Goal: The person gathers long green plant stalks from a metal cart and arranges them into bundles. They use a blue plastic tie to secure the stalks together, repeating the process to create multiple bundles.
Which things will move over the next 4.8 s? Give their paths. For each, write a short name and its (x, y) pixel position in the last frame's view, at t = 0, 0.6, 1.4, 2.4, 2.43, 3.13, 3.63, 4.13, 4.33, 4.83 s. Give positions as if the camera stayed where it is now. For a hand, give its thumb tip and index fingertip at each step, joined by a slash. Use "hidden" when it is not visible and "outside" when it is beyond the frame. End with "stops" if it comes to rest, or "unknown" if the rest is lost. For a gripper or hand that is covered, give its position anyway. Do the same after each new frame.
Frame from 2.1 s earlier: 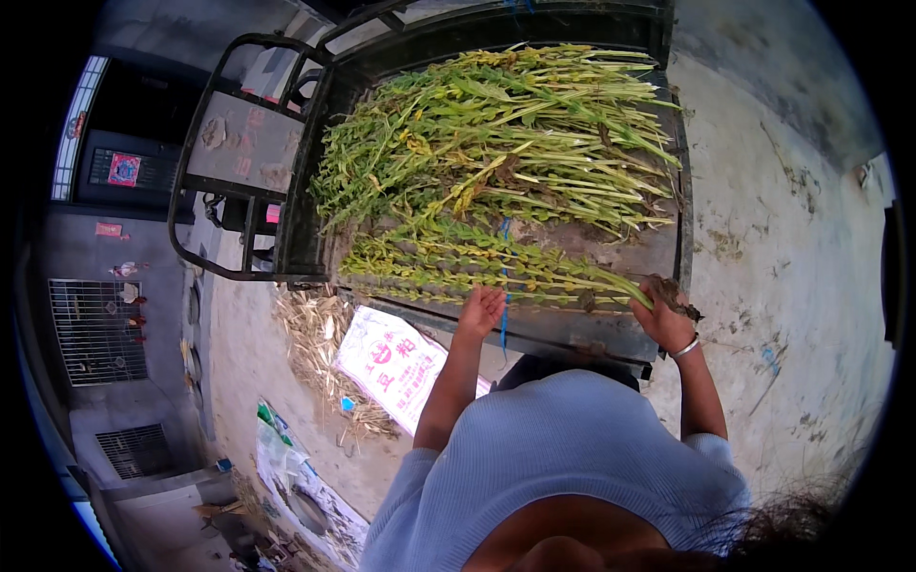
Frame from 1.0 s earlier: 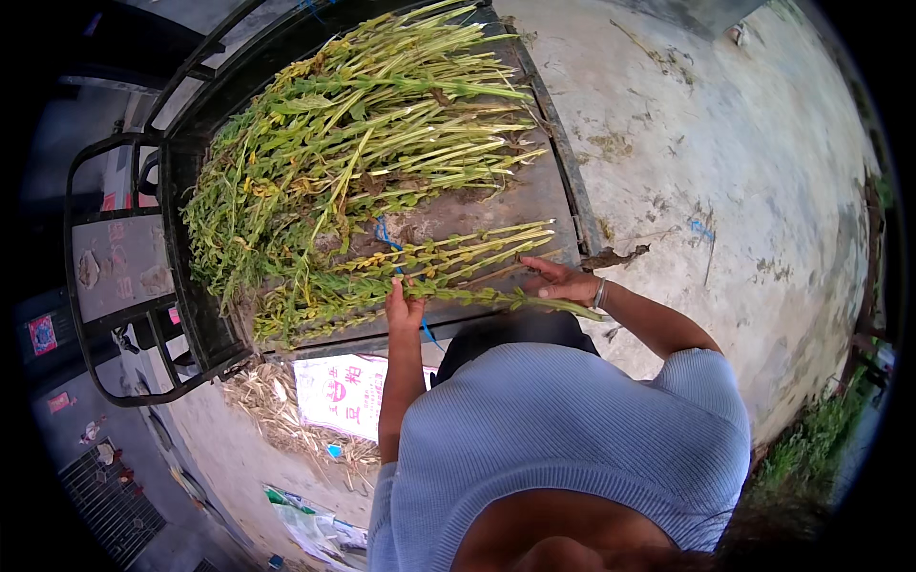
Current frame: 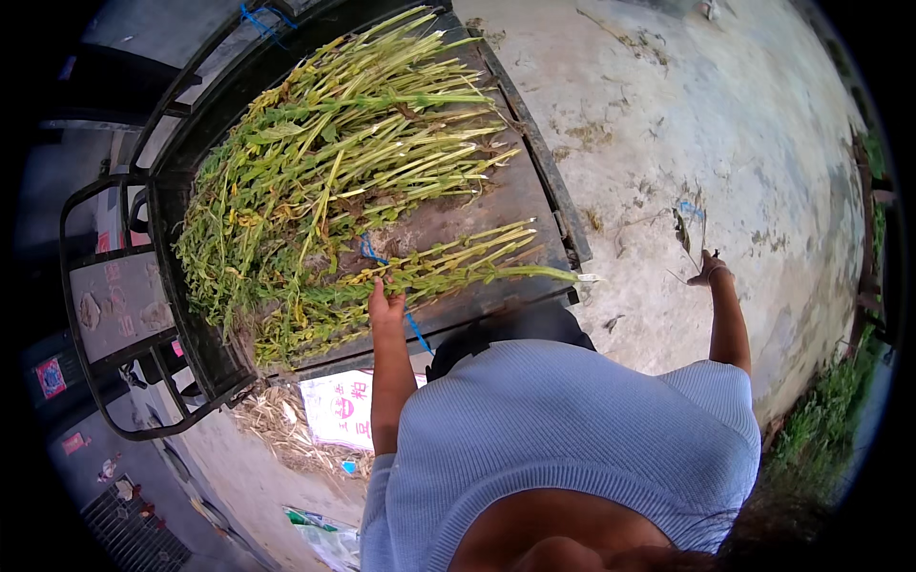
green stalk with curved base: (415, 283) (373, 296) (391, 287) hidden hidden hidden hidden hidden hidden hidden
slender green stalk with pods: hidden hidden hidden (308, 278) (309, 278) (340, 312) (320, 344) (297, 318) (280, 328) (369, 335)
withered yellow leaves: hidden hidden hidden hidden hidden hidden hidden (268, 293) (319, 278) (643, 174)
left hand: (374, 278)/(381, 280) (350, 292)/(343, 292) (400, 351)/(400, 349) (428, 396)/(428, 394) (426, 397)/(426, 395) (320, 313)/(333, 302) (349, 344)/(364, 325) (388, 348)/(417, 341) (374, 354)/(401, 344) (338, 339)/(352, 331)
right hand: (691, 271)/(701, 247) (543, 257)/(541, 250) (514, 250)/(515, 241) (368, 213)/(359, 209) (368, 214)/(360, 210) (487, 312)/(480, 289) (485, 230)/(493, 236) (327, 294)/(311, 276) (374, 316)/(383, 295) (645, 211)/(644, 170)

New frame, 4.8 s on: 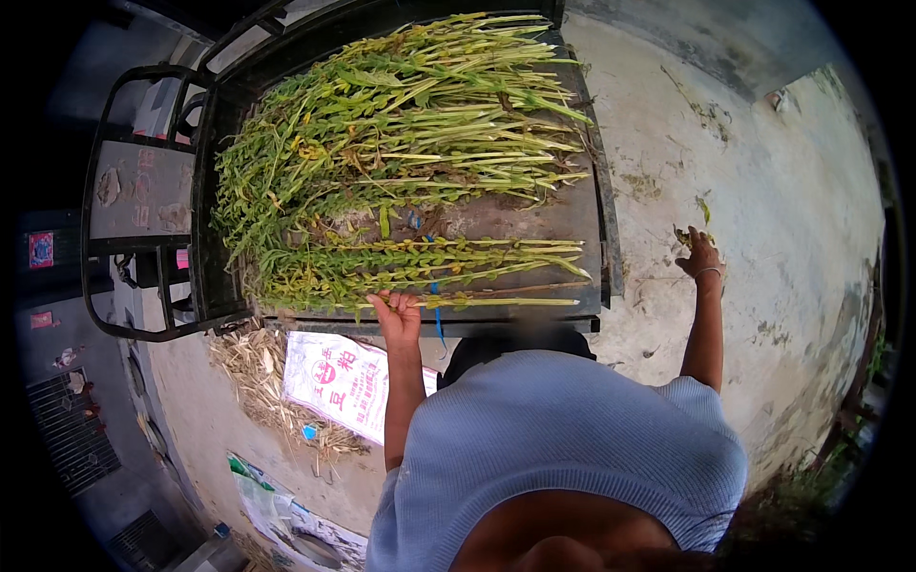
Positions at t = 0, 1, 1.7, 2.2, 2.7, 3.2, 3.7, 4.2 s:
slender green stalk with pods: (401, 302) (416, 278) hidden hidden hidden hidden hidden hidden
thin green stalk: hidden hidden (320, 166) (364, 188) (416, 264) hidden hidden hidden
thick leafy green stalk: (458, 82) (458, 82) (458, 82) (458, 82) (458, 82) (458, 82) (410, 90) (355, 166)
left hand: (368, 297)/(385, 293) (437, 270)/(430, 275) (396, 372)/(400, 375) (402, 321)/(407, 323) (432, 350)/(435, 351) (427, 375)/(428, 375) (419, 384)/(422, 385) (425, 355)/(427, 356)
right hand: (685, 262)/(695, 225) (544, 239)/(544, 226) (419, 118)/(427, 105) (519, 157)/(546, 163) (521, 278)/(526, 272) (523, 227)/(522, 211) (494, 95)/(503, 91) (563, 227)/(583, 226)

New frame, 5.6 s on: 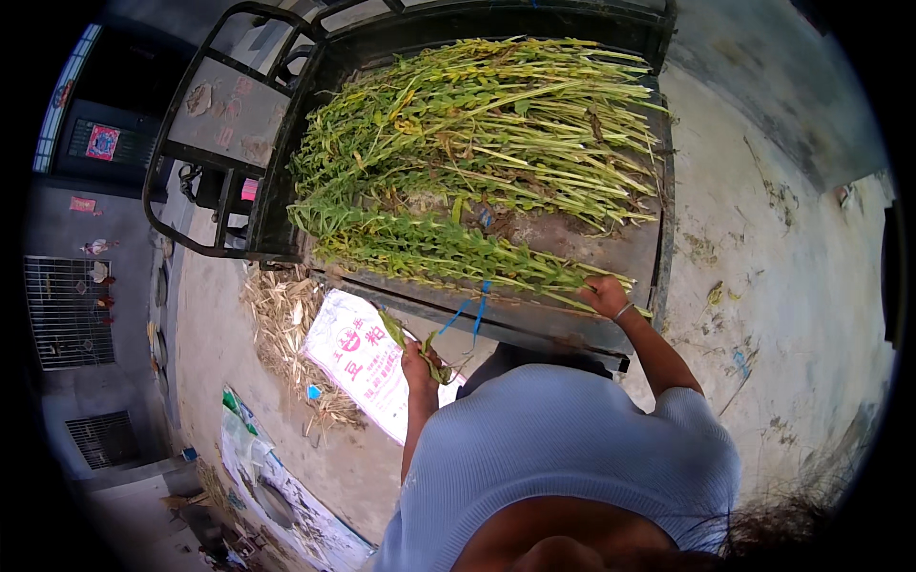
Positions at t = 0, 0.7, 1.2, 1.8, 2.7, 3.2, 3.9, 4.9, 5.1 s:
thick leafy green stalk: (458, 246) (473, 262) hidden hidden hidden hidden hidden hidden hidden
long green stalk with pods: hidden hidden hidden (487, 123) (428, 154) (419, 231) (416, 272) (483, 250) hidden
handful of broad green leaves: (415, 347) (418, 350) (556, 299) (630, 301) (726, 301) stops
left hand: (406, 337)/(420, 348) (407, 339)/(422, 341) (573, 330)/(579, 313) (508, 301)/(511, 299) (478, 296)/(486, 297) (469, 267)/(476, 255) (490, 310)/(468, 278) (455, 384)/(452, 382) (450, 380)/(448, 380)
right hand: (579, 291)/(594, 291) (564, 310)/(572, 294) (580, 318)/(573, 307) (635, 176)/(636, 160) (562, 198)/(573, 200) (577, 288)/(590, 298) (573, 315)/(584, 323) (576, 300)/(580, 292) (584, 276)/(588, 262)

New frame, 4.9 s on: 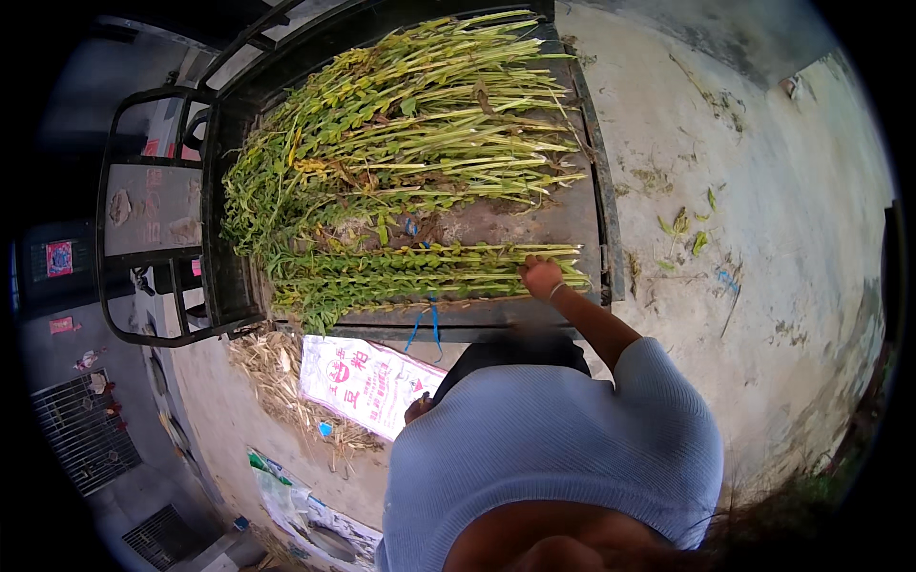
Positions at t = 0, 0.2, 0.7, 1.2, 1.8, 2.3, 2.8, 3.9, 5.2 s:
long stalk with yellow leaves: hidden hidden (351, 79) (379, 104) (391, 196) (399, 199) (409, 224) (422, 238) (401, 262)
crumpled brown leaves: hidden hidden hidden (394, 119) (409, 196) (473, 211) (520, 207) (550, 240) (748, 216)
left hand: (430, 397)/(428, 395) (425, 395)/(423, 394) (418, 413)/(419, 413) (403, 408)/(405, 408) (357, 187)/(394, 174) (414, 190)/(433, 202) (419, 216)/(441, 218) (334, 235)/(367, 238) (334, 257)/(362, 260)
right hand: (524, 282)/(526, 273) (522, 259)/(522, 244) (422, 26)/(412, 12) (507, 154)/(504, 135) (585, 317)/(585, 301) (537, 277)/(537, 228) (517, 195)/(514, 196) (561, 236)/(545, 232) (757, 237)/(743, 213)

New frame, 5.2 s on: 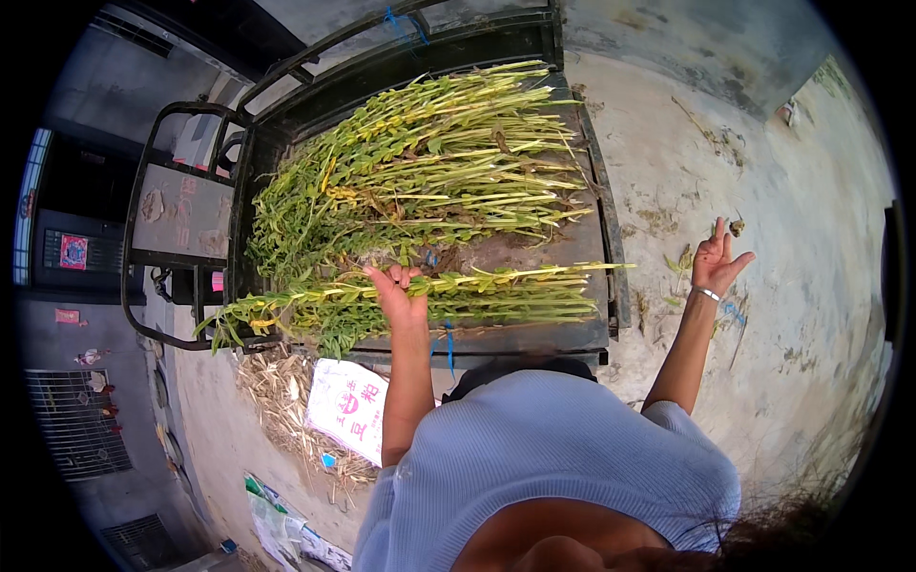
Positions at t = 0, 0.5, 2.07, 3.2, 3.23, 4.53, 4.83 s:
long stalk with yellow leaves: (422, 285) (412, 288) (416, 284) (419, 275) (421, 279) (439, 304) (427, 303)
left hand: (365, 270)/(390, 275) (404, 267)/(427, 278) (474, 296)/(488, 308) (507, 309)/(512, 311) (506, 309)/(510, 310) (396, 302)/(403, 308) (400, 307)/(398, 315)
right hand: (745, 244)/(731, 226) (540, 268)/(540, 275) (661, 227)/(684, 211) (399, 275)/(394, 271) (403, 285)/(398, 281) (613, 386)/(620, 380) (617, 333)/(626, 321)

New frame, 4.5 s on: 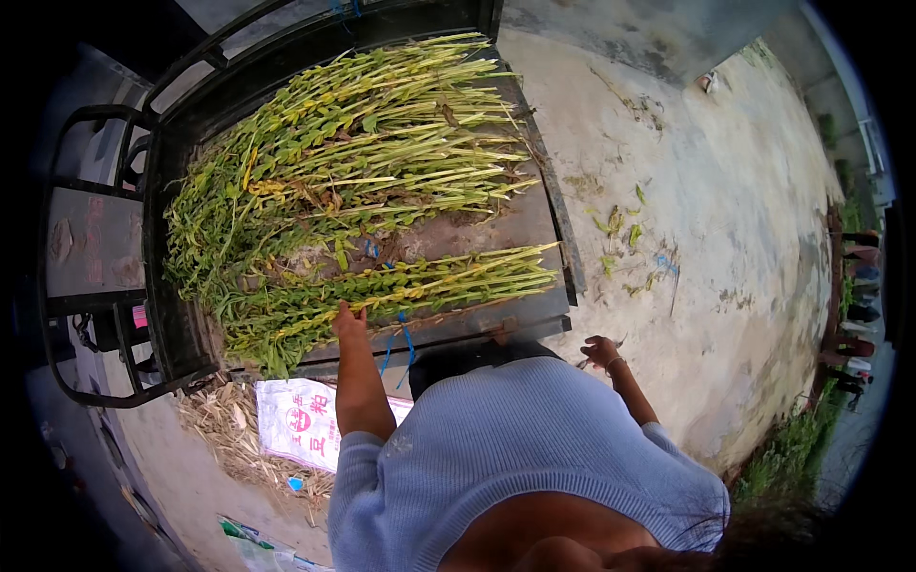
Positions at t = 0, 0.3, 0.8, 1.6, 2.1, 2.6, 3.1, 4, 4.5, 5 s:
pair of green stalks: hidden hidden (314, 130) (294, 126) (330, 185) (393, 228) (358, 243) (357, 239) (363, 237) (339, 245)
left hand: (340, 303)/(347, 308) (344, 308)/(343, 317) (364, 363)/(362, 360) (362, 366)/(365, 365) (358, 289)/(363, 259) (374, 226)/(381, 207) (342, 239)/(352, 231) (323, 234)/(316, 253) (331, 234)/(342, 228) (297, 251)/(308, 246)
right hand: (581, 349)/(586, 342) (580, 297)/(586, 284) (384, 119)/(368, 85) (387, 108)/(383, 94) (481, 194)/(474, 179) (510, 253)/(490, 222) (478, 220)/(469, 216) (512, 245)/(509, 213) (476, 238)/(450, 238) (613, 236)/(625, 215)

